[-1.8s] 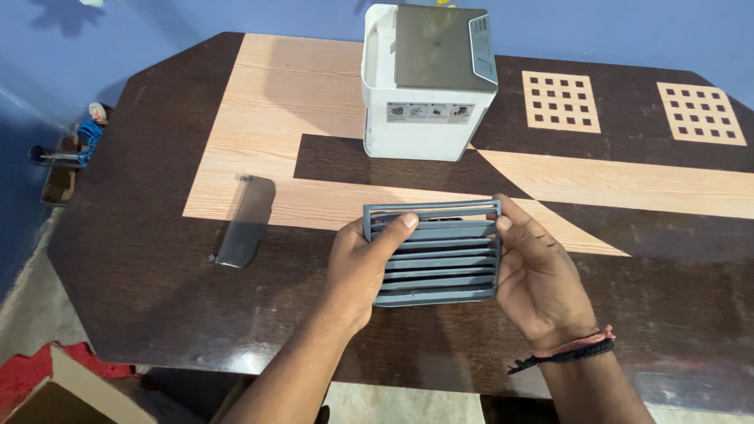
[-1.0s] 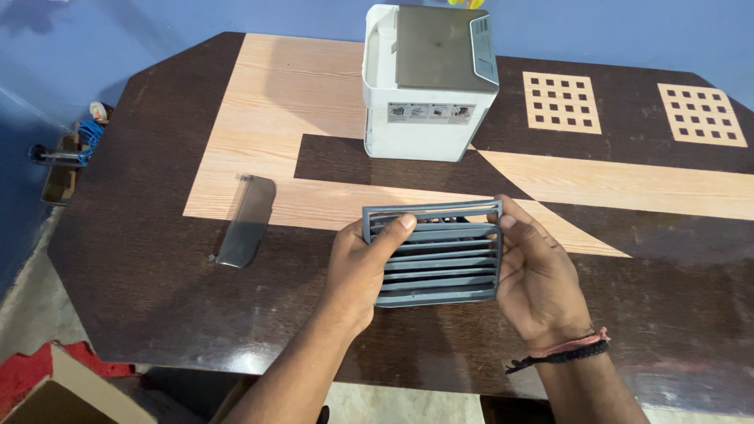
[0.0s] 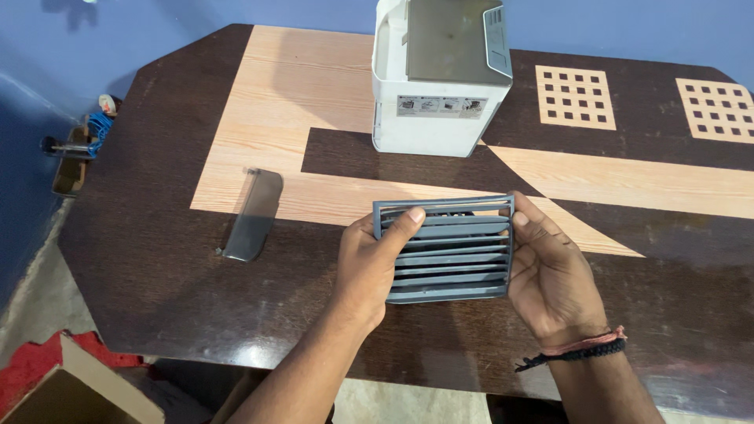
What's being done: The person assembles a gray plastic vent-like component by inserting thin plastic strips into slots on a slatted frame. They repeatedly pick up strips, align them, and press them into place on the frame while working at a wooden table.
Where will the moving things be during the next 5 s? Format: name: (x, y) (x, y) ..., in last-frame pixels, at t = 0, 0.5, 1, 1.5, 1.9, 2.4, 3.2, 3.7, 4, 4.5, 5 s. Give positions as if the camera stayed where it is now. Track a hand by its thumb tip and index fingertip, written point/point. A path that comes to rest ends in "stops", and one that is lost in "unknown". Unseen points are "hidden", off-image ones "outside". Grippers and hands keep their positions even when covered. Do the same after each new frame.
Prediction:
left hand: (417, 215)/(425, 221) (416, 217)/(424, 222) (412, 216)/(420, 223) (413, 217)/(421, 226) (416, 219)/(424, 226) (417, 217)/(424, 227) (412, 216)/(421, 227) (408, 215)/(418, 226) (412, 214)/(421, 224) (430, 223)/(432, 223) (428, 219)/(428, 226)
right hand: (525, 216)/(505, 198) (525, 218)/(502, 197) (524, 219)/(505, 199) (523, 220)/(507, 200) (513, 221)/(508, 201) (529, 219)/(506, 204) (523, 218)/(505, 199) (522, 218)/(504, 200) (513, 224)/(512, 202) (508, 224)/(512, 206) (522, 221)/(512, 204)

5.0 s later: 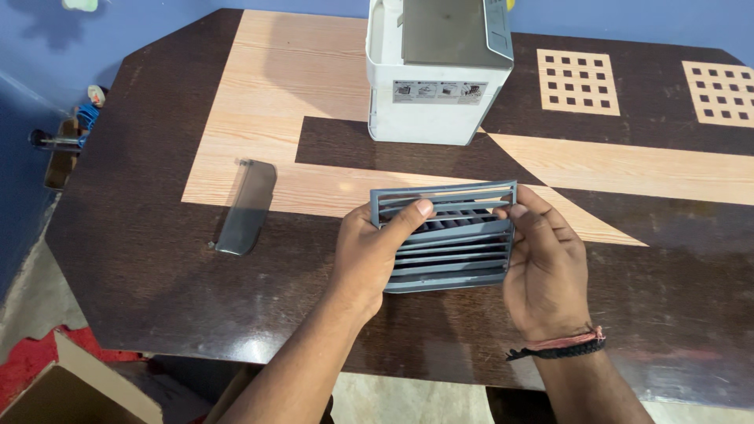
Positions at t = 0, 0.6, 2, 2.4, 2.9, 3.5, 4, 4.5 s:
right hand: (524, 209)/(514, 191) (525, 208)/(514, 191) (507, 213)/(512, 194) stops

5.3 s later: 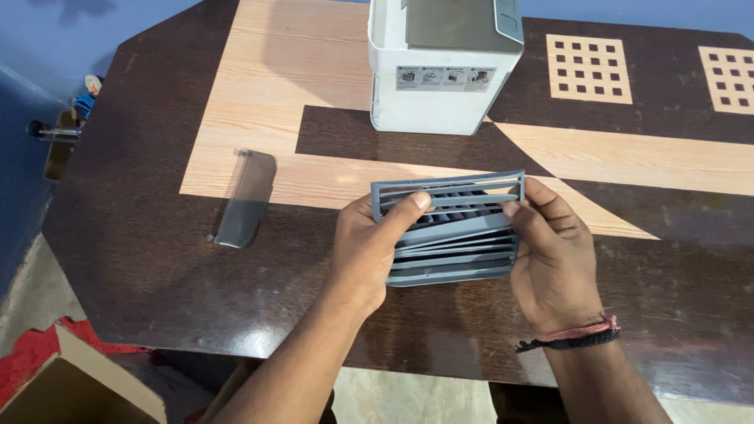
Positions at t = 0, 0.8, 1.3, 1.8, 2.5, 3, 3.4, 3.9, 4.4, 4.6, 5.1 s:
gray slatted vent frame: (448, 230) (449, 229) (447, 228) (451, 230) (449, 248) (456, 258) (455, 262) (464, 252) (458, 225) stops
thin gray plastic strip: (457, 200) (459, 199) (456, 198) (460, 200) hidden hidden hidden hidden (432, 157) stops
left hand: (423, 202)/(426, 207) (425, 200)/(428, 206) (428, 199)/(422, 194) (432, 201)/(428, 191) (374, 173)/(417, 178) (379, 164)/(432, 184) (386, 164)/(436, 189) (430, 224)/(441, 191) (406, 192)/(413, 172) (409, 223)/(419, 170) (417, 209)/(424, 173)
right hand: (516, 203)/(518, 184) (517, 203)/(517, 184) (509, 208)/(518, 189) (522, 199)/(523, 191) (551, 196)/(519, 186) (537, 201)/(504, 186) (541, 192)/(511, 166) (578, 180)/(529, 179) (548, 196)/(511, 177) (535, 217)/(510, 186) (531, 212)/(509, 191)

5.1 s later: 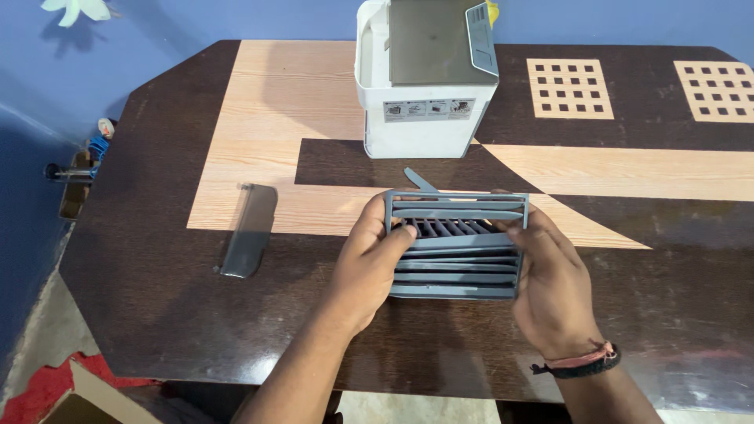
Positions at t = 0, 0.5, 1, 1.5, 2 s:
left hand: (412, 230)/(417, 196) (423, 236)/(421, 199) (400, 204)/(423, 206) (403, 202)/(421, 197) (385, 205)/(413, 205)
right hand: (523, 229)/(501, 208) (520, 224)/(498, 207) (527, 218)/(506, 217) (527, 215)/(505, 221) (523, 216)/(500, 224)

